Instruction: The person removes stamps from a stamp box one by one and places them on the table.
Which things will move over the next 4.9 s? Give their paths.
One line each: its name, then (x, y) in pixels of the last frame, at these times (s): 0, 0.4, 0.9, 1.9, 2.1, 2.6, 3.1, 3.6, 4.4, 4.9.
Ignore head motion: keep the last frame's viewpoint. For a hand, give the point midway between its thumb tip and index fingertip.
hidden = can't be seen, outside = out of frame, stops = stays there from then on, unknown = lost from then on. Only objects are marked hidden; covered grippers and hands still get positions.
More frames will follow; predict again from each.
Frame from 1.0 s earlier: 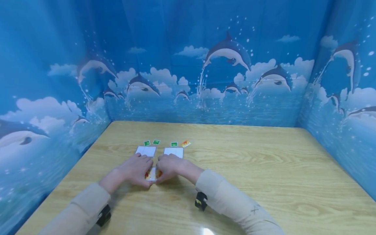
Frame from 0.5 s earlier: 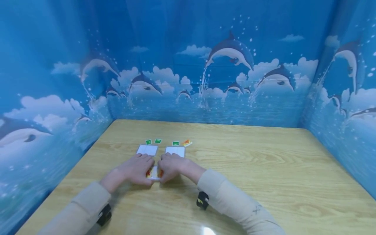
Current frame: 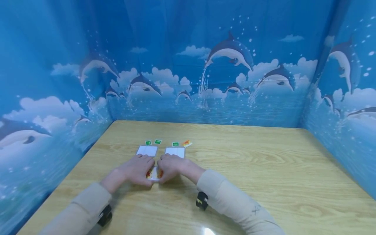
clear plastic box lid: (154, 174) (154, 173) (154, 174) (155, 173) (155, 173) (155, 173) (155, 173) (155, 173) (163, 171) (181, 163)
right hand: (161, 176) (160, 176) (160, 176) (161, 176) (161, 176) (160, 175) (159, 174) (157, 174) (165, 171) (182, 163)

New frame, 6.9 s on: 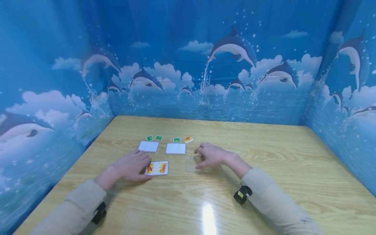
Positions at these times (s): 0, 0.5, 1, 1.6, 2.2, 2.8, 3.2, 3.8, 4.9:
orange and yellow stamp: (162, 168) (162, 168) (162, 168) (162, 168) (162, 168) (162, 169) (162, 167) (162, 166) (159, 157)
right hand: (195, 161) (180, 148) (170, 148) (161, 161) (161, 167) (161, 168) (161, 167) (162, 163) (163, 156)

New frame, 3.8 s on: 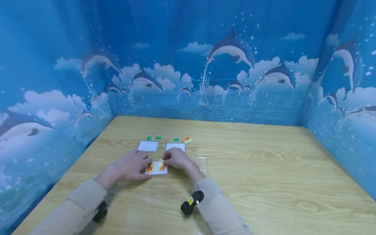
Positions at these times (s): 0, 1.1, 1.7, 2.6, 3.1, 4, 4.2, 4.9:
orange and yellow stamp: (162, 165) (159, 157) stops
orange and yellow stamp: (150, 168) (150, 168) (150, 168) (150, 168) (151, 167) (152, 165) (153, 163) (155, 151)
right hand: (162, 163) (163, 156) (163, 154) (152, 168) (152, 167) (155, 164) (157, 163) (160, 152)

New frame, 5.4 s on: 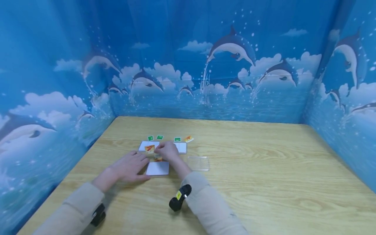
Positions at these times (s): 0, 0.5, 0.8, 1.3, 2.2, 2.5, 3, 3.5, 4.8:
orange and yellow stamp: (150, 149) (149, 153) (149, 155) (150, 157) hidden hidden hidden (148, 157) (148, 157)
left hand: (150, 170) (150, 170) (150, 170) (151, 171) (155, 160) (160, 155) (176, 149) (190, 154) (194, 164)
right hand: (154, 151) (153, 155) (153, 156) (154, 156) (166, 143) (174, 140) (189, 144) (203, 153) (202, 162)

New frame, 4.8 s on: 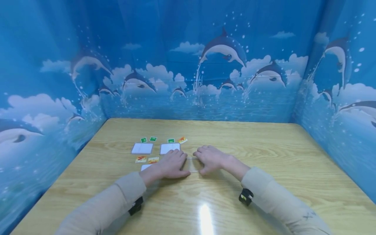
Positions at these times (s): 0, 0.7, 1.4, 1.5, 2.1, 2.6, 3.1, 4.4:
clear plastic box lid: (192, 164) (185, 160) (168, 162) (166, 163) (156, 164) (154, 167) (153, 169) (151, 169)
left hand: (188, 165) (179, 161) (164, 163) (162, 163) (153, 164) (150, 167) (149, 170) (148, 170)
right hand: (196, 163) (190, 159) (174, 163) (172, 163) (163, 164) (160, 167) (158, 168) (156, 170)

